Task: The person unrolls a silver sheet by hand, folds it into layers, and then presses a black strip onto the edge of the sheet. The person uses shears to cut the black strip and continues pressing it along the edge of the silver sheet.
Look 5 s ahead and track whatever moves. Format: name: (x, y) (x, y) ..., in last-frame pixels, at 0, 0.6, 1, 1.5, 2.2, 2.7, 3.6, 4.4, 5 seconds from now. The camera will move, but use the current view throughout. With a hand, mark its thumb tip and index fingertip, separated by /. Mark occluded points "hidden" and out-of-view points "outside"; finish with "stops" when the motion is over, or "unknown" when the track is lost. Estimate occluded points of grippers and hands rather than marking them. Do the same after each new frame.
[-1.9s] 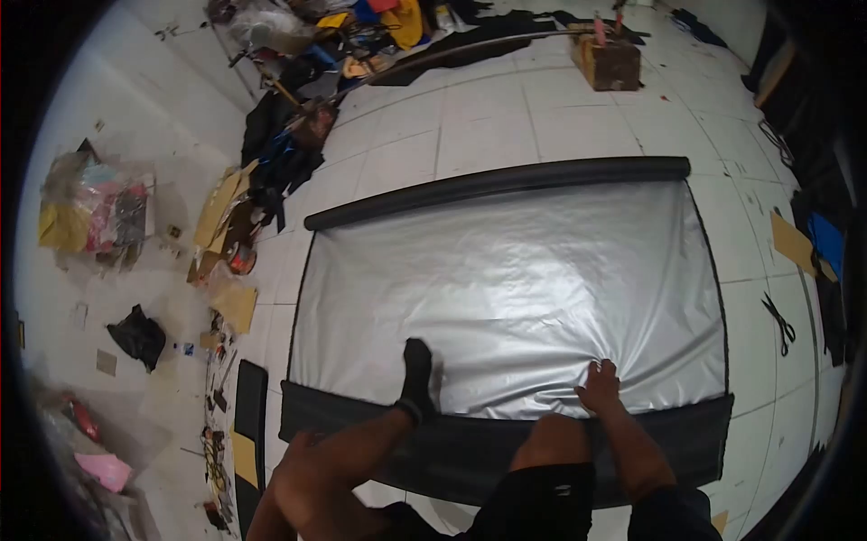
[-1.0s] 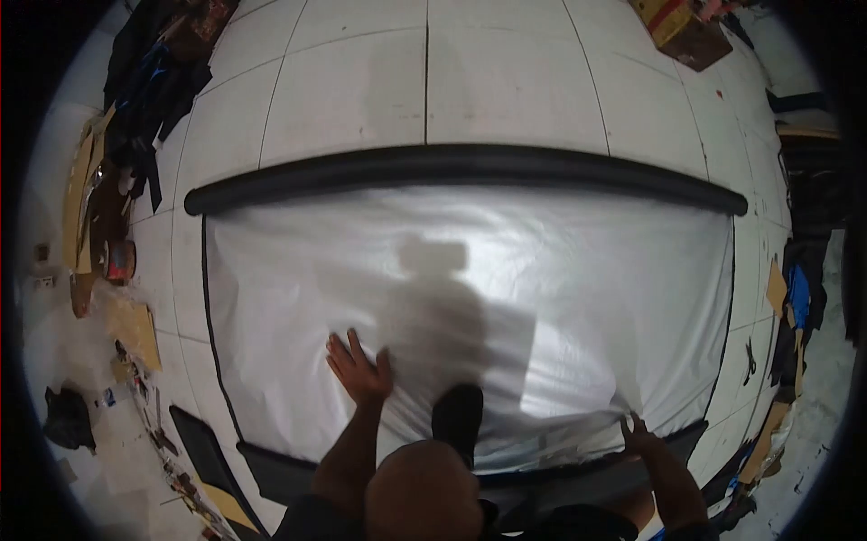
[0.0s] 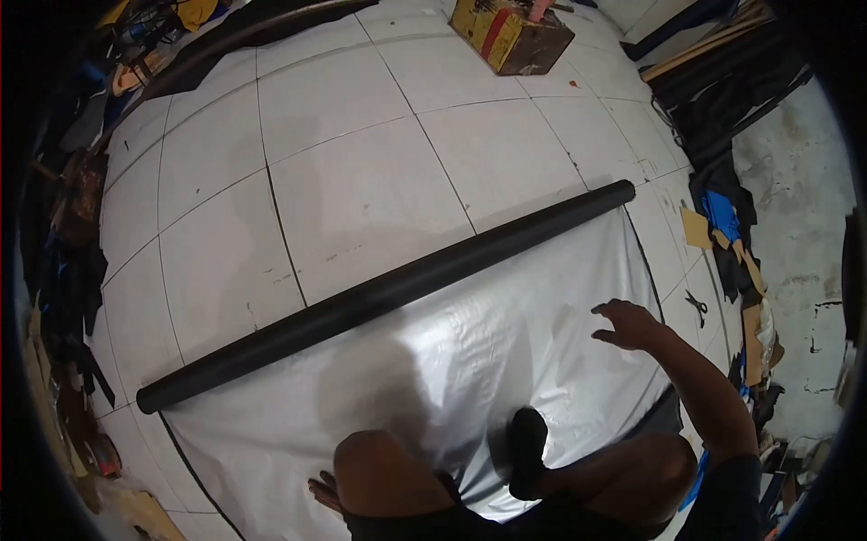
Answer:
silver sheet with black backing on a roll: (440, 385) (440, 385) (440, 385) (446, 388) (416, 368) (405, 353) (435, 365) (415, 385) (420, 400)
left hand: (351, 475)/(321, 476) (282, 476)/(259, 459) (314, 390)/(283, 364) (319, 427)/(292, 401) (278, 407)/(278, 404) (308, 486)/(305, 475) (260, 364)/(259, 355) (308, 414)/(282, 384) (297, 471)/(300, 461)
right hand: (596, 336)/(597, 311) (507, 295)/(502, 266) (503, 299)/(500, 270) (519, 350)/(518, 320) (532, 304)/(535, 300) (573, 370)/(579, 365) (542, 262)/(543, 256) (569, 351)/(562, 346) (579, 344)/(577, 338)

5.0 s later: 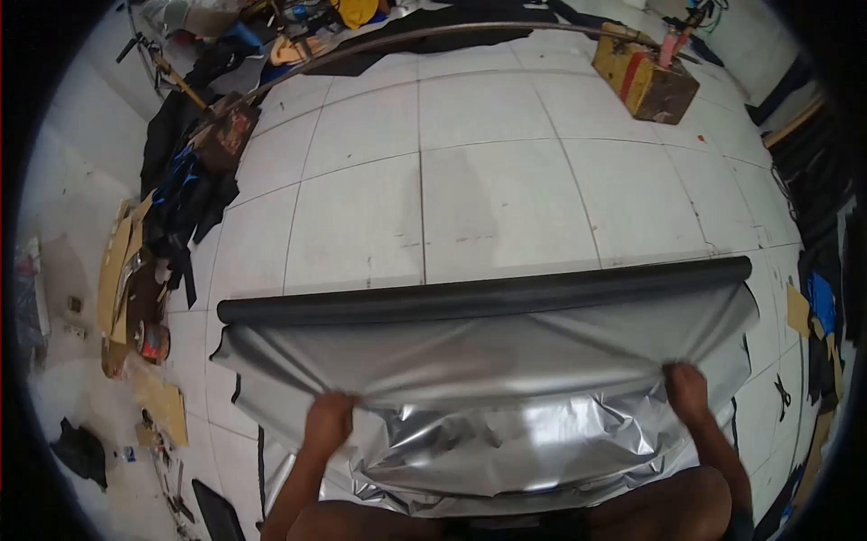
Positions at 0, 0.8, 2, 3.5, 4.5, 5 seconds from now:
silver sheet with black backing on a roll: (494, 413) (530, 393) (513, 399) (492, 417) (503, 410) (534, 373)
left hand: (346, 410)/(355, 401) (368, 322)/(367, 323) (349, 315)/(358, 310) (380, 480)/(384, 476) (368, 478)/(374, 477) (388, 300)/(386, 268)
right hand: (670, 380)/(669, 372) (651, 298)/(653, 291) (658, 287)/(660, 280) (651, 485)/(649, 478) (643, 478)/(645, 465) (714, 362)/(719, 358)

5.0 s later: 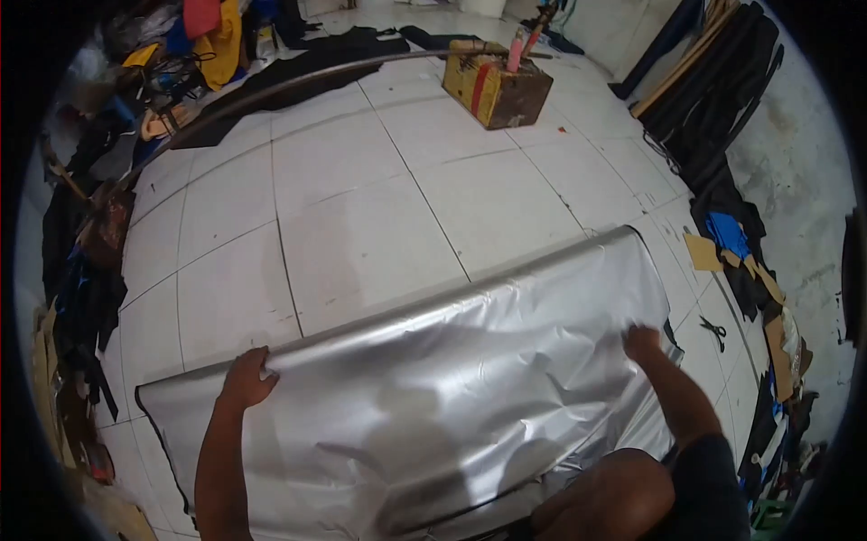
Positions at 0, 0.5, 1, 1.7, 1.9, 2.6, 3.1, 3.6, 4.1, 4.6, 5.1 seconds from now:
silver sheet with black backing on a roll: (433, 413) (360, 433) (364, 465) (328, 465) (366, 453) (399, 455) (438, 447) (410, 449) (441, 415) (404, 455) (397, 438)
left hand: (276, 380)/(265, 348) (252, 381)/(252, 372) (296, 524)/(299, 511) (279, 384)/(263, 358) (248, 382)/(254, 375) (296, 442)/(279, 419) (247, 404)/(252, 395) outside/(334, 531) (270, 379)/(268, 365) (263, 467)/(267, 463) (295, 426)/(279, 410)
right hand: (623, 338)/(627, 332) (523, 290)/(514, 269) (603, 398)/(598, 387) (524, 296)/(504, 264) (533, 288)/(529, 271) (585, 400)/(589, 397) (542, 293)/(545, 285) (599, 475)/(601, 468) (514, 285)/(495, 261) (586, 357)/(577, 346) (585, 393)/(583, 389)

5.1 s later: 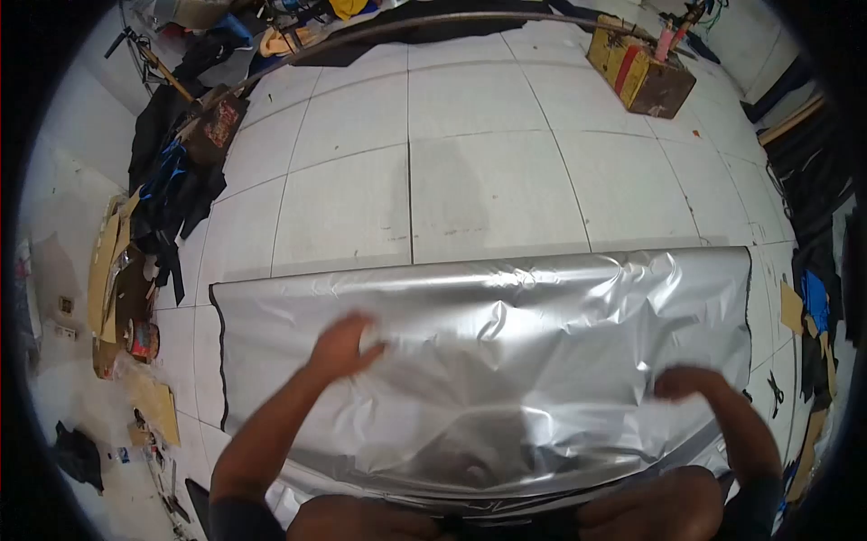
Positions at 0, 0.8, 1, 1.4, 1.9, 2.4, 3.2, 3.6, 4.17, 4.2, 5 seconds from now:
silver sheet with black backing on a roll: (481, 385) (501, 394) (483, 397) (494, 383) (505, 398) (487, 386) (498, 361) (480, 372) (496, 337) (494, 332) (497, 352)
left hand: (385, 345)/(372, 326) (331, 334)/(341, 322) (377, 465)/(374, 462) (399, 296)/(389, 259) (349, 325)/(360, 314) (381, 459)/(381, 455) (338, 258)/(349, 249) (361, 473)/(371, 468) (402, 258)/(396, 228) (410, 232)/(403, 196) (383, 263)/(388, 254)
right hand: (660, 401)/(658, 396) (676, 309)/(674, 296) (648, 444)/(649, 433) (652, 391)/(650, 387) (678, 303)/(680, 289) (631, 510)/(632, 501) (659, 243)/(661, 234) (671, 445)/(669, 433) (632, 486)/(635, 484) (631, 487)/(636, 486) (638, 252)/(639, 234)

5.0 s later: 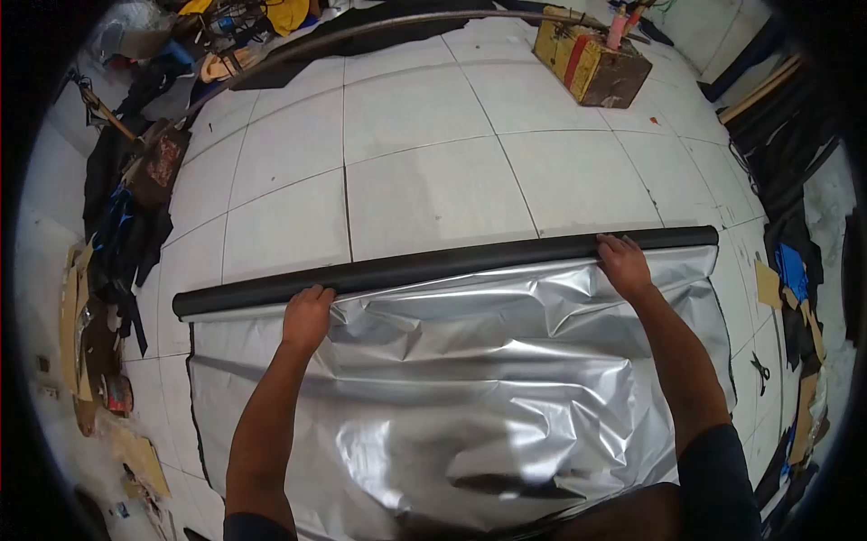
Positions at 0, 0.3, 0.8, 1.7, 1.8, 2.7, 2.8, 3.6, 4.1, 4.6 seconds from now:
silver sheet with black backing on a roll: (454, 392) (458, 364) (449, 358) (458, 314) (456, 317) (450, 321) (451, 322) (452, 318) (471, 295) (460, 291)
left hand: (323, 308)/(327, 298) (261, 267)/(271, 254) (362, 536)/(366, 528) (577, 457)/(581, 449) (558, 463)/(563, 455) (606, 472)/(613, 466) (585, 472)/(593, 466) (189, 348)/(188, 340) (251, 431)/(198, 377) (266, 417)/(264, 383)
right hand: (600, 263)/(600, 245) (635, 214)/(641, 206) (619, 476)/(618, 455) (638, 362)/(640, 340) (635, 321)/(639, 300) (651, 444)/(645, 433) (660, 449)/(653, 439) (688, 270)/(692, 252) (646, 320)/(641, 270) (611, 315)/(601, 275)

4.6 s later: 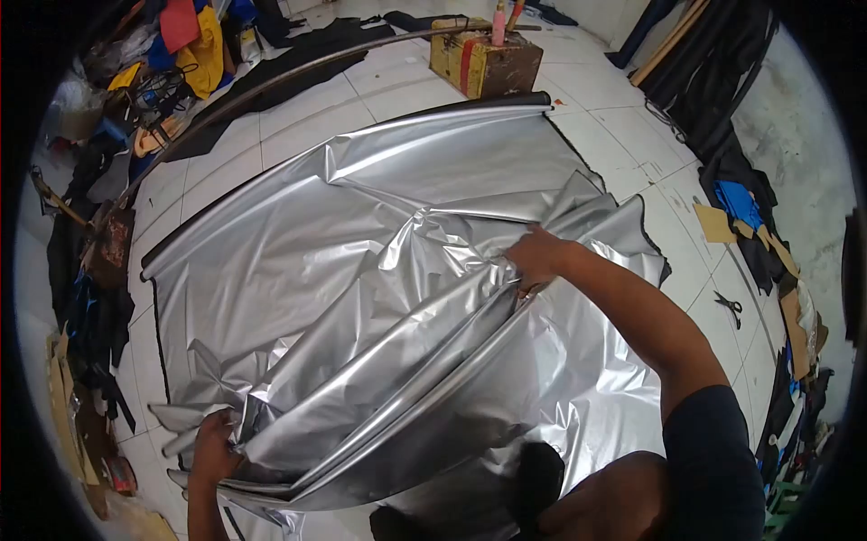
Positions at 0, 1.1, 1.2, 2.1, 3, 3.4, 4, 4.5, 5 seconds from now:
silver sheet with black backing on a roll: (400, 311) (391, 303) (394, 303) (403, 305) (437, 368) stops
left hand: (242, 455)/(233, 425) (211, 338)/(205, 333) (173, 312)/(166, 312) (228, 327)/(203, 321) (326, 481)/(305, 456) outside outside outside outside
right hand: (527, 297)/(510, 262) (501, 223)/(507, 194) (500, 220)/(513, 197) (511, 210)/(541, 199) (597, 420)/(600, 399) (675, 537)/(674, 538) unknown

